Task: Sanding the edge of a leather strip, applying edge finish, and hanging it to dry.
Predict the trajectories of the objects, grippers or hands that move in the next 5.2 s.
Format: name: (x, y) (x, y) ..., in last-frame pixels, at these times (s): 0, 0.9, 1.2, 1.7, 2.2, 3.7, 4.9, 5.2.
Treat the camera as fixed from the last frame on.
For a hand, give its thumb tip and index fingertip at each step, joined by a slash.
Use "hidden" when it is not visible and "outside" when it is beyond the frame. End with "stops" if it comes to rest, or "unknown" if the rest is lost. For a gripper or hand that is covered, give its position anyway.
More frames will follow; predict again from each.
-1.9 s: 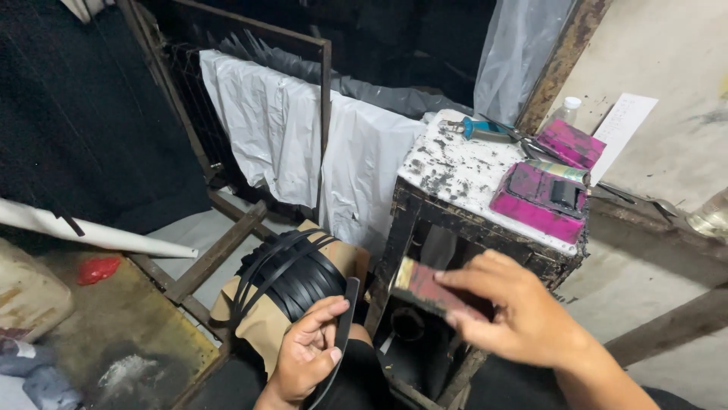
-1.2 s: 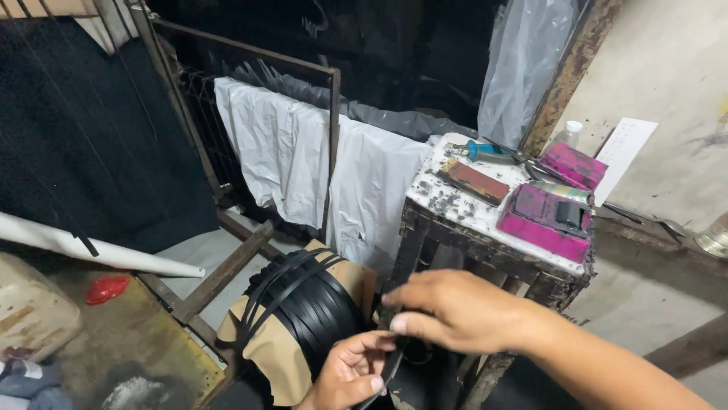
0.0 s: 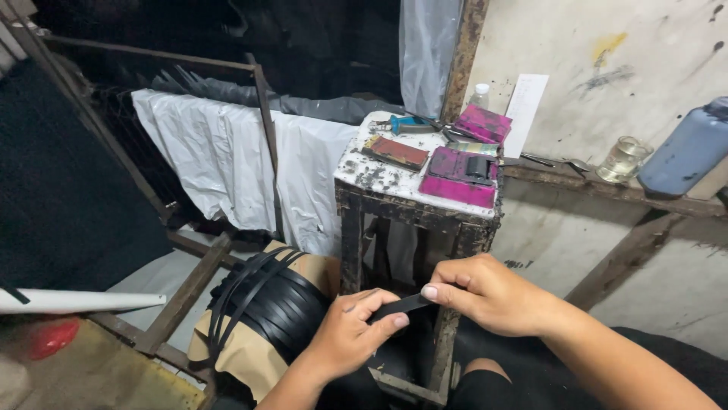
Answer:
black leather strip: (403, 305) (449, 265) (446, 181) (456, 119) (448, 126) (439, 123) (447, 169) (450, 176)
left hand: (403, 315)/(402, 310) (376, 261)/(378, 262) (383, 192)/(382, 186) (405, 139)/(403, 134) (399, 138)/(397, 133) (378, 144)/(380, 138) (464, 198)/(443, 103) (427, 219)/(419, 160)
right hand: (428, 288)/(457, 303) (531, 281)/(548, 284) (523, 210)/(514, 199) (491, 157)/(490, 144) (480, 161)/(480, 150) (480, 151)/(480, 137) (485, 152)/(476, 139) (500, 138)/(493, 126)

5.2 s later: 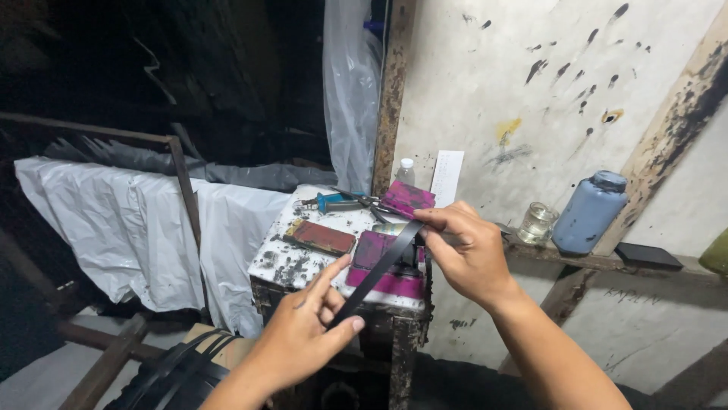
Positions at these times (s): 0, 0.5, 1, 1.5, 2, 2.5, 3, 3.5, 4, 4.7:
black leather strip: (378, 270) (345, 261) (352, 251) (336, 230) (326, 240) (323, 244) (326, 247) (375, 246) (387, 248) (401, 249)
left hand: (356, 320)/(345, 250) (307, 292)/(307, 272) (308, 280)/(307, 263) (277, 251)/(282, 244) (265, 243)/(272, 241) (249, 246)/(255, 244) (265, 247)/(276, 234) (350, 243)/(353, 245) (365, 247)/(366, 244) (382, 250)/(385, 243)
right hand: (424, 229)/(415, 217) (405, 243)/(405, 229) (409, 241)/(406, 228) (402, 240)/(390, 221) (400, 250)/(388, 240) (405, 251)/(394, 247) (409, 254)/(396, 247) (415, 250)/(400, 244) (423, 254)/(419, 248) (442, 254)/(450, 256)

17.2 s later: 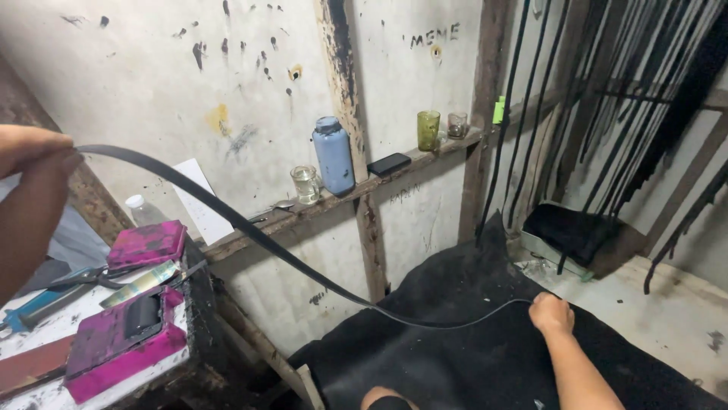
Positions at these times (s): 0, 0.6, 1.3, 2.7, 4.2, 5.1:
black leather strip: (290, 260) (337, 234) (400, 112) (432, 68) outside outside
left hand: (67, 152)/(71, 146) (244, 47)/(235, 69) (363, 83)/(357, 93) (413, 14)/(408, 23) outside outside
right hand: (541, 305)/(534, 306) (495, 320)/(492, 323) (396, 160)/(394, 147) (413, 34)/(417, 32) outside outside

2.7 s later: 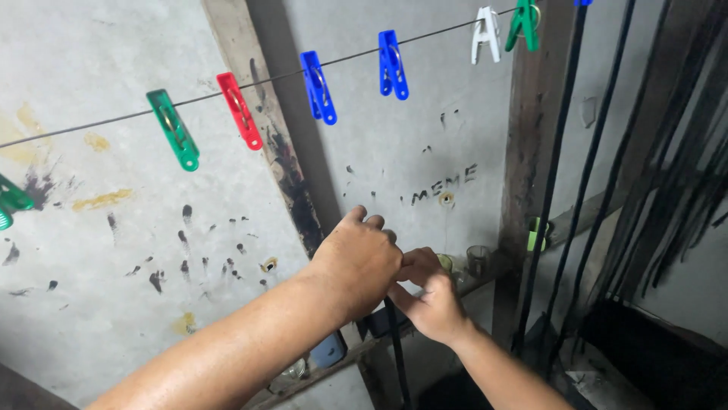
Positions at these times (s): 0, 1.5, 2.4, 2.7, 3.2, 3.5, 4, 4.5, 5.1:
black leather strip: (397, 347) (495, 257) (436, 262) (428, 264) (414, 276) (398, 277) (377, 278) (370, 282) (352, 286)
left hand: (379, 276)/(376, 280) (455, 183)/(467, 168) (414, 194)/(414, 201) (407, 195)/(405, 201) (395, 202)/(394, 207) (372, 208)/(371, 214) (356, 211)/(356, 214) (348, 212)/(348, 218) (316, 220)/(327, 223)
right hand: (384, 283)/(388, 285) (492, 202)/(485, 215) (460, 264)/(443, 216) (447, 278)/(429, 231) (464, 289)/(438, 250) (438, 275)/(412, 241) (403, 287)/(379, 247) (414, 277)/(387, 246) (340, 237)/(337, 200)

